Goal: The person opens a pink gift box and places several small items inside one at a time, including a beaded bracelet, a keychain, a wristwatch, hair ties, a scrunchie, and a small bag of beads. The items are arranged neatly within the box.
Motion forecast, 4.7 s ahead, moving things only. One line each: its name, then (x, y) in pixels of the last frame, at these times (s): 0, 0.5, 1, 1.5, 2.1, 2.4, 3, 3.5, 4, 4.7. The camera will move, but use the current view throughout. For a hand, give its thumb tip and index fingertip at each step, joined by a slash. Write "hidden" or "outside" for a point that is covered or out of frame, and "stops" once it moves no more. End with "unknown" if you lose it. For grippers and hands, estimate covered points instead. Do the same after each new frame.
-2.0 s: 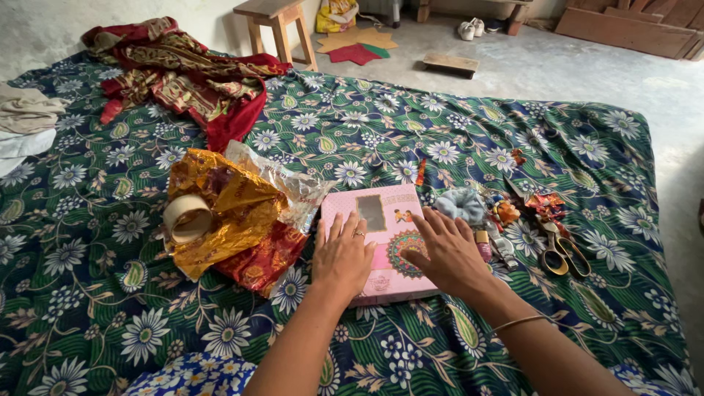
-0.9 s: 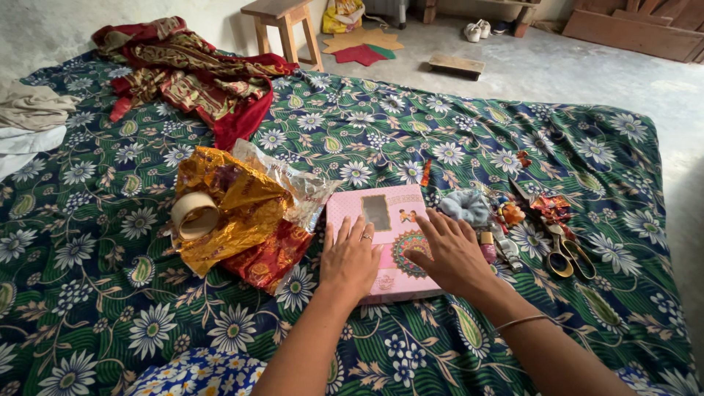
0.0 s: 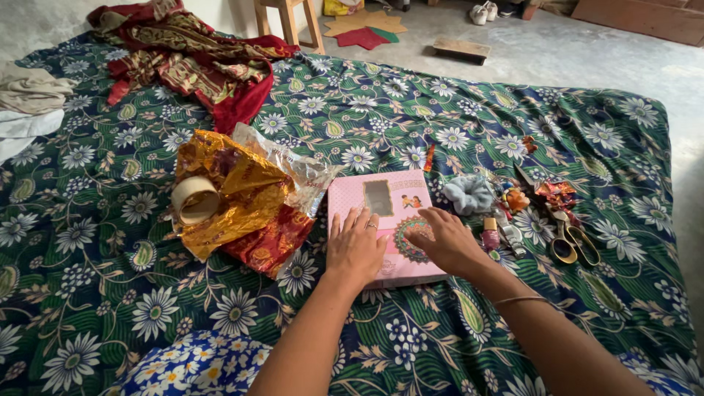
pink box lid with window: (386, 225) (386, 225) (386, 225) (382, 223) (384, 228) (386, 221) (385, 216) (386, 214) (386, 206) (404, 173)
left hand: (387, 237)/(374, 216) (379, 241)/(367, 224) (364, 248)/(348, 228) (350, 243)/(333, 231) (331, 251)/(329, 243) (333, 243)/(334, 232) (323, 240)/(327, 226) (328, 241)/(328, 228) (332, 239)/(326, 222) (379, 237)/(343, 180)
right hand: (408, 236)/(423, 211) (417, 243)/(428, 226) (428, 247)/(440, 229) (418, 241)/(433, 218) (433, 244)/(439, 233) (444, 237)/(439, 237) (444, 225)/(438, 225) (443, 229)/(439, 223) (443, 224)/(439, 216) (471, 170)/(459, 175)

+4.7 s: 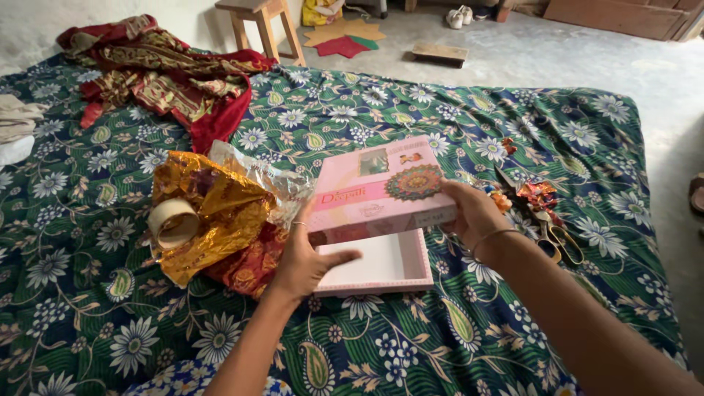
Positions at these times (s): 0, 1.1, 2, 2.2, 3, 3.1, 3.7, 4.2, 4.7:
pink box lid with window: (380, 189) (366, 175) (368, 164) (365, 150) (366, 139) (366, 141) (366, 149) (354, 152) (348, 143)
left hand: (357, 255)/(319, 199) (308, 217)/(327, 231) (317, 187)/(322, 193) (316, 174)/(321, 179) (329, 171)/(318, 165) (330, 175)/(319, 171) (329, 193)/(323, 195) (311, 195)/(306, 195) (313, 194)/(308, 178)
right hand: (447, 182)/(436, 187) (439, 202)/(446, 191) (437, 180)/(441, 176) (433, 167)/(437, 165) (425, 167)/(424, 165) (424, 170)/(424, 166) (425, 182)/(430, 175) (419, 184)/(418, 174) (412, 181)/(411, 165)

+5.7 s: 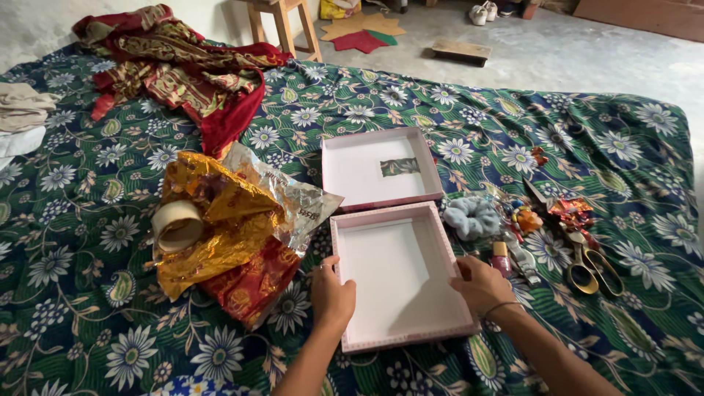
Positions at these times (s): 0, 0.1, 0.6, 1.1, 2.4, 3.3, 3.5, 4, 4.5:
pink box base: (397, 275) (400, 276) (404, 253) (404, 267) (379, 241) (388, 251) stops
left hand: (348, 281)/(335, 260) (347, 283)/(339, 260) (355, 270)/(339, 236) (345, 286)/(340, 248) (331, 265)/(317, 236) (335, 289)/(329, 251) (339, 289)/(325, 253) (335, 286)/(323, 259) (333, 286)/(322, 262)
right hand: (453, 282)/(460, 262) (456, 287)/(463, 265) (466, 283)/(470, 257) (465, 281)/(466, 259) (435, 260)/(437, 236) (444, 277)/(450, 268) (442, 284)/(452, 268) (445, 280)/(451, 266) (442, 282)/(447, 272)

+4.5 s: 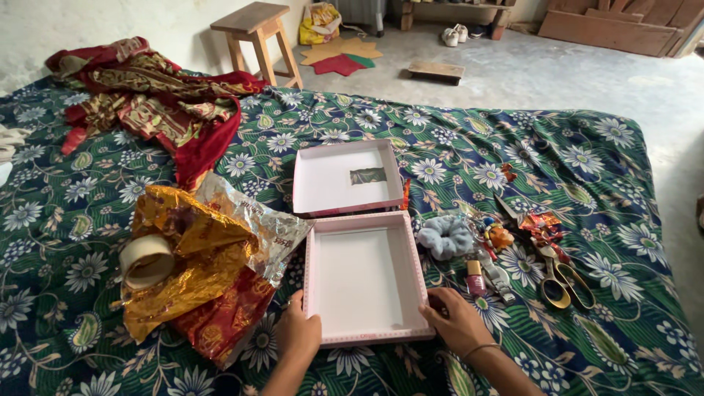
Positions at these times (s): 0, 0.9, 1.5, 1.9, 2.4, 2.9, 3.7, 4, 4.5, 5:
light blue fluffy scrunchie: (445, 236) (445, 236) (445, 236) (445, 236) (445, 236) (445, 236) (445, 236) (445, 236) (445, 236) (447, 217)
orange flower hair clip: (499, 236) (499, 236) (513, 230) (538, 218) (554, 199) stops
small clear bag of beads: hidden hidden (474, 208) (474, 208) (469, 205) (471, 210) (460, 194) stops
left hand: (311, 317)/(300, 291) (441, 259)/(444, 253) (497, 243)/(502, 232) (483, 240)/(488, 225) (503, 230)/(504, 228) (471, 243)/(485, 210) (475, 243)/(493, 230) (479, 240)/(483, 219) (475, 228)/(480, 220) (452, 223)/(457, 206)
right hand: (422, 308)/(428, 295) (528, 256)/(519, 251) (515, 242)/(519, 222) (527, 250)/(529, 224) (509, 250)/(507, 215) (514, 257)/(507, 232) (517, 246)/(511, 237) (526, 252)/(519, 225) (539, 239)/(534, 227) (540, 239)/(534, 228)

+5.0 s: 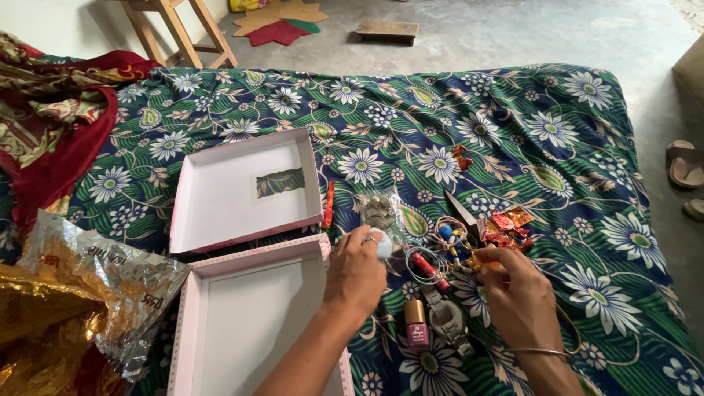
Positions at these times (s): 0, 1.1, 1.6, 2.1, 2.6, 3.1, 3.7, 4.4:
yellow and black beaded bracelet: (465, 257) (473, 264) (486, 261) (497, 265) (497, 257) (501, 268) (510, 247) (487, 271)
light blue fluffy scrunchie: (368, 246) (372, 271) stops
orange flower hair clip: (491, 262) (495, 256) (494, 276) (496, 285) (498, 285) (500, 281) (506, 278) (494, 276)
left hand: (374, 256)/(379, 231) (438, 297)/(453, 273) (438, 272)/(442, 253) (465, 286)/(492, 244) (468, 256)/(471, 248) (476, 249)/(472, 244) (485, 251)/(478, 225) (477, 259)/(477, 258)
right hand: (487, 271)/(479, 254) (484, 276)/(487, 270) (523, 257)/(523, 249) (527, 266)/(513, 258) (522, 257)/(513, 255) (513, 267)/(512, 260) (546, 253)/(536, 234) (511, 257)/(501, 237)

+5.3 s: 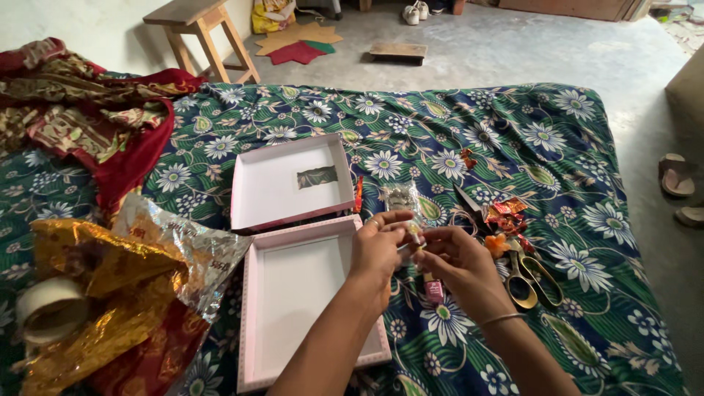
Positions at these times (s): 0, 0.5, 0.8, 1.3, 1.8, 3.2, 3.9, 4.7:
yellow and black beaded bracelet: (414, 239) (386, 263) (369, 290) (341, 302) (332, 311) (304, 305) (297, 284) (280, 270)
left hand: (399, 228)/(408, 216) (377, 274)/(376, 256) (355, 293)/(350, 281) (326, 298)/(331, 282) (321, 315)/(323, 297) (290, 298)/(295, 276) (283, 286)/(287, 275) (260, 270)/(263, 258)
right hand: (422, 253)/(421, 238) (408, 257)/(398, 251) (390, 264)/(374, 262) (361, 284)/(348, 270) (351, 289)/(340, 279) (329, 298)/(331, 286) (316, 269)/(312, 258) (294, 265)/(296, 255)

